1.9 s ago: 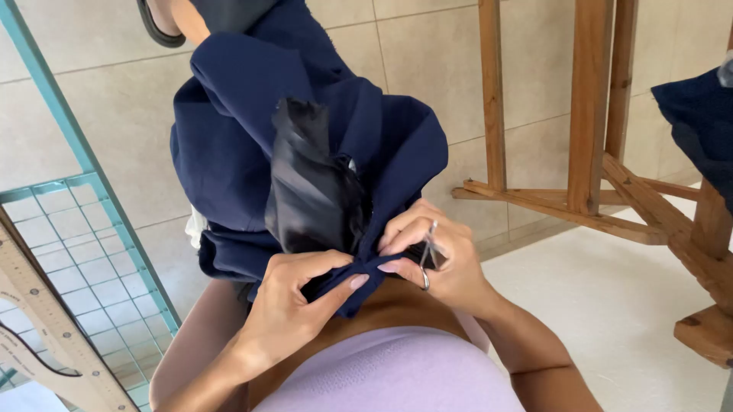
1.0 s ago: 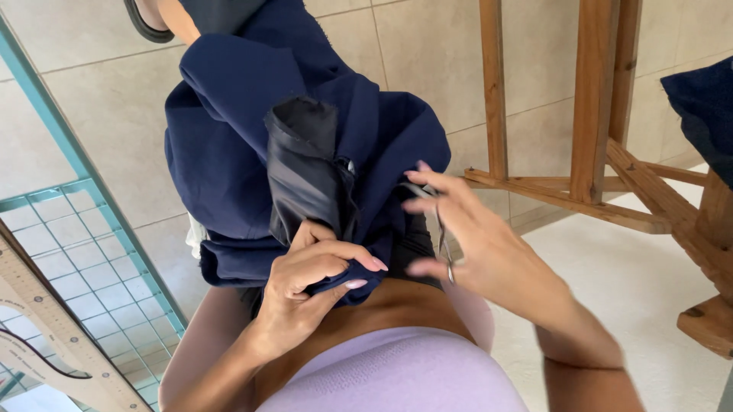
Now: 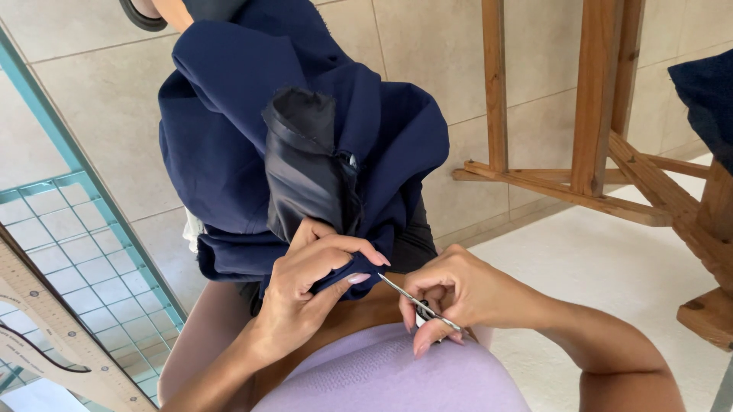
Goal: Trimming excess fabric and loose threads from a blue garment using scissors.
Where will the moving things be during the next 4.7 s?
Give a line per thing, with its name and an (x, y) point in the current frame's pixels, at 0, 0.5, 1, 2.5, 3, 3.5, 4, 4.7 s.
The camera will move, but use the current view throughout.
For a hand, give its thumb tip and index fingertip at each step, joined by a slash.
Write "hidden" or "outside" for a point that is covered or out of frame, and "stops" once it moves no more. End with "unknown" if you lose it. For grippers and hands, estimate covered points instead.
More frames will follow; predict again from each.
left hand: (365, 271)/(374, 277) (368, 273)/(380, 278) (368, 272)/(381, 277) (374, 271)/(382, 280) (377, 273)/(384, 279) (375, 271)/(380, 282) (378, 271)/(387, 275) (384, 277)/(396, 279)
right hand: (411, 358)/(419, 331) (397, 344)/(413, 323) (405, 354)/(410, 326) (399, 352)/(407, 328) (391, 345)/(402, 314) (397, 346)/(405, 326) (395, 345)/(405, 330) (386, 332)/(406, 321)

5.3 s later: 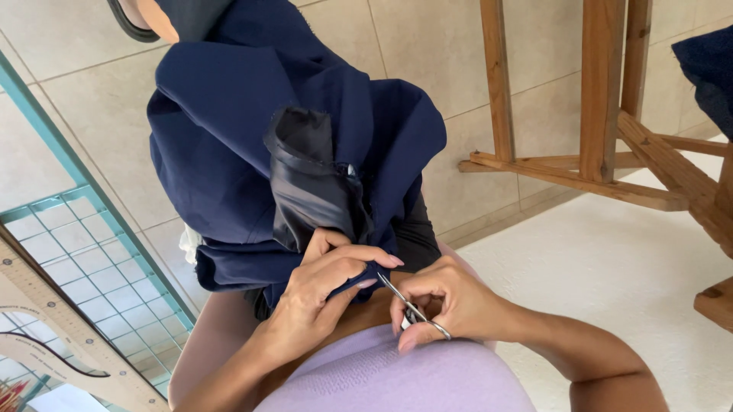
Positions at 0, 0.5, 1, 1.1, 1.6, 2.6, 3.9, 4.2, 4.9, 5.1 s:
small metal scissors: (412, 307) (410, 306) (407, 306) (408, 308) (411, 309) (411, 269) (410, 318) stops
left hand: (369, 274)/(374, 283) (365, 276)/(370, 287) (365, 278)/(377, 287) (366, 278)/(385, 281) (366, 277)/(362, 295) (354, 293)/(353, 297) (352, 288)/(354, 284) (348, 285)/(355, 285) (345, 289)/(356, 286) (343, 290)/(356, 286)
right hand: (398, 350)/(400, 332) (392, 349)/(399, 333) (384, 339)/(402, 328) (386, 346)/(398, 334) (391, 349)/(400, 339) (374, 280)/(380, 282) (412, 372)/(393, 350) (419, 365)/(395, 350) (393, 357)/(400, 354) (391, 358)/(396, 357)

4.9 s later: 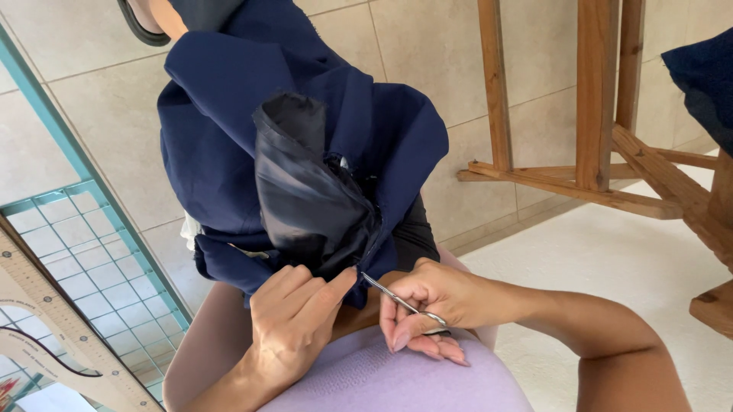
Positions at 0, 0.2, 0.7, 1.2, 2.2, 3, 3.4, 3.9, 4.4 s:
small metal scissors: (404, 303) (405, 305) (403, 305) (403, 304) (408, 310) (407, 313) (407, 309) (438, 323) (402, 289)
left hand: (342, 277)/(353, 274) (340, 278)/(353, 274) (335, 277)/(354, 278) (342, 280)/(355, 278) (345, 279)/(357, 279) (354, 291)/(368, 285) (354, 290)/(362, 285) (350, 296)/(351, 284) (344, 279)/(336, 302)
right hand: (388, 344)/(395, 343) (387, 346)/(391, 347) (387, 346)/(391, 347) (394, 354)/(395, 352) (406, 359)/(400, 360) (403, 370)/(386, 354) (389, 358)/(387, 337) (413, 358)/(395, 317) (375, 260)/(370, 262)

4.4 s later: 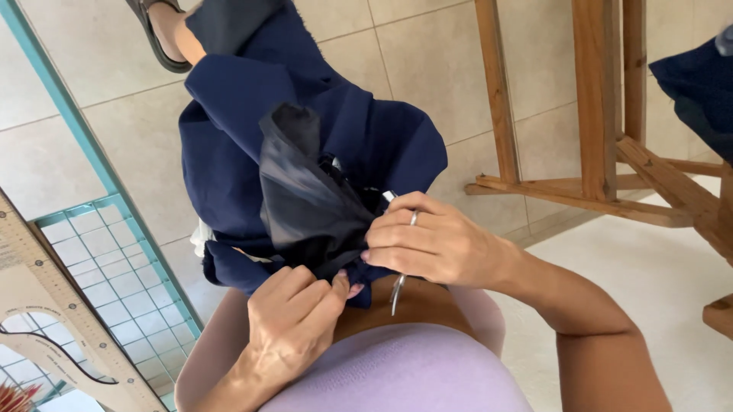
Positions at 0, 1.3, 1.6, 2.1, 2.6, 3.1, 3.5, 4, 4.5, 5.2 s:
navy blue garment with dark lining: (307, 172) (244, 177) (227, 189) (254, 118) (267, 121) (229, 111) (225, 117) (216, 115) (230, 111) (226, 111)
small metal scissors: (399, 280) (377, 153) (156, 58) (331, 10) (347, 120) (322, 130) (335, 141) (354, 133) (310, 131) (426, 210)
left hand: (346, 273)/(338, 295) (274, 306)/(276, 289) (274, 266)/(323, 220) (284, 173)/(304, 160) (276, 183)/(302, 168) (282, 193)/(261, 209) (286, 189)/(258, 220) (285, 202)/(243, 240) (282, 212)/(297, 227) (282, 207)/(302, 209)
right hand: (373, 254)/(369, 256) (329, 189)/(326, 160) (79, 209)/outside (297, 60)/outside (297, 138)/(303, 135) (260, 111)/(307, 123) (271, 158)/(305, 141) (286, 165)/(316, 153) (278, 177)/(319, 174) (407, 289)/(382, 100)

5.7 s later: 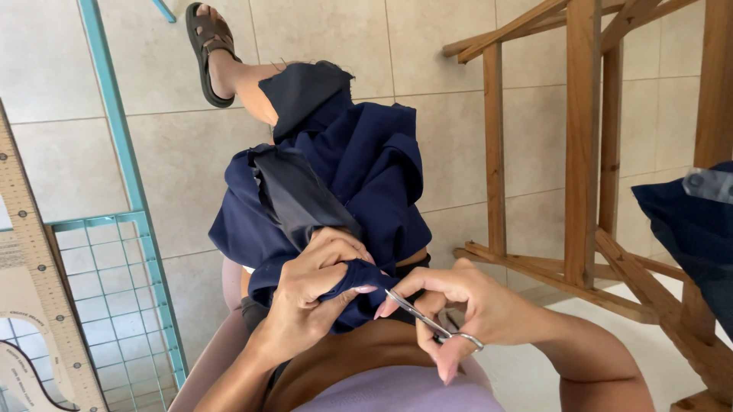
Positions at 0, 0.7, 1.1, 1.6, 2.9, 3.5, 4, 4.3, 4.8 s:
navy blue garment with dark lining: (323, 192) (325, 189) (327, 189) (329, 188) (336, 187) (339, 187) stops
small metal scissors: (428, 320) (433, 318) (431, 321) (418, 321) (420, 327) (417, 331) (424, 327) (430, 332) (425, 329)
left hand: (369, 283)/(376, 288) (370, 285)/(377, 290) (374, 286)/(381, 290) (382, 292)/(382, 295) (381, 290)/(385, 295) (381, 291)/(390, 304) (385, 294)/(390, 303) (384, 292)/(384, 307) (385, 295)/(393, 299)
right hand: (425, 379)/(385, 317) (434, 373)/(392, 317) (418, 375)/(390, 312) (390, 358)/(398, 326) (399, 370)/(386, 331) (396, 373)/(382, 329) (410, 374)/(395, 338) (428, 382)/(400, 344) (410, 376)/(410, 341)

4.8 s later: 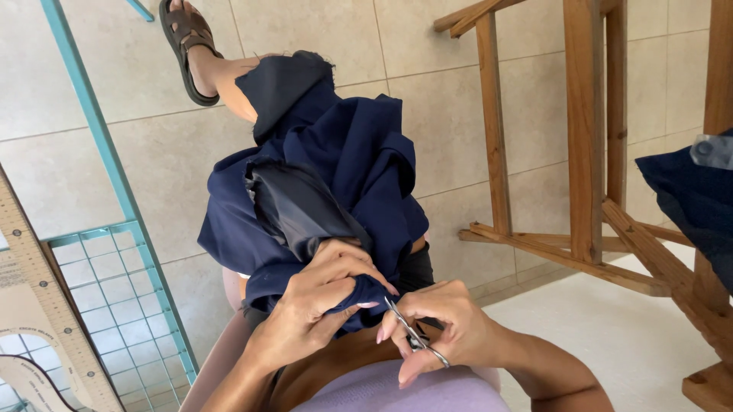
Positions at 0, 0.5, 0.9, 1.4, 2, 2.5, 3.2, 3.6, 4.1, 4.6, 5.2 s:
navy blue garment with dark lining: (316, 188) (319, 186) (319, 187) (324, 188) (310, 215) (310, 222) (305, 227) (308, 215) (314, 217) stops
small metal scissors: (413, 332) (417, 332) (413, 329) (436, 317) (396, 282) (423, 305) (425, 322) (404, 291) (423, 364) (418, 358) (417, 355)
left hand: (367, 301)/(379, 302) (366, 302)/(384, 301) (368, 298)/(387, 300) (370, 307)/(372, 291) (360, 317)/(358, 290) (371, 326)/(359, 343) (365, 326)/(340, 351) (370, 338)/(363, 343) (369, 324)/(371, 331) (365, 323)/(367, 339) (369, 326)/(374, 335)
right hand: (398, 383)/(400, 344) (401, 381)/(387, 339) (395, 375)/(394, 339) (407, 357)/(409, 327) (357, 296)/(385, 285) (382, 323)/(412, 303) (380, 309)/(412, 321) (374, 296)/(393, 294) outside/(391, 373) (412, 411)/(373, 355) (398, 400)/(374, 354)

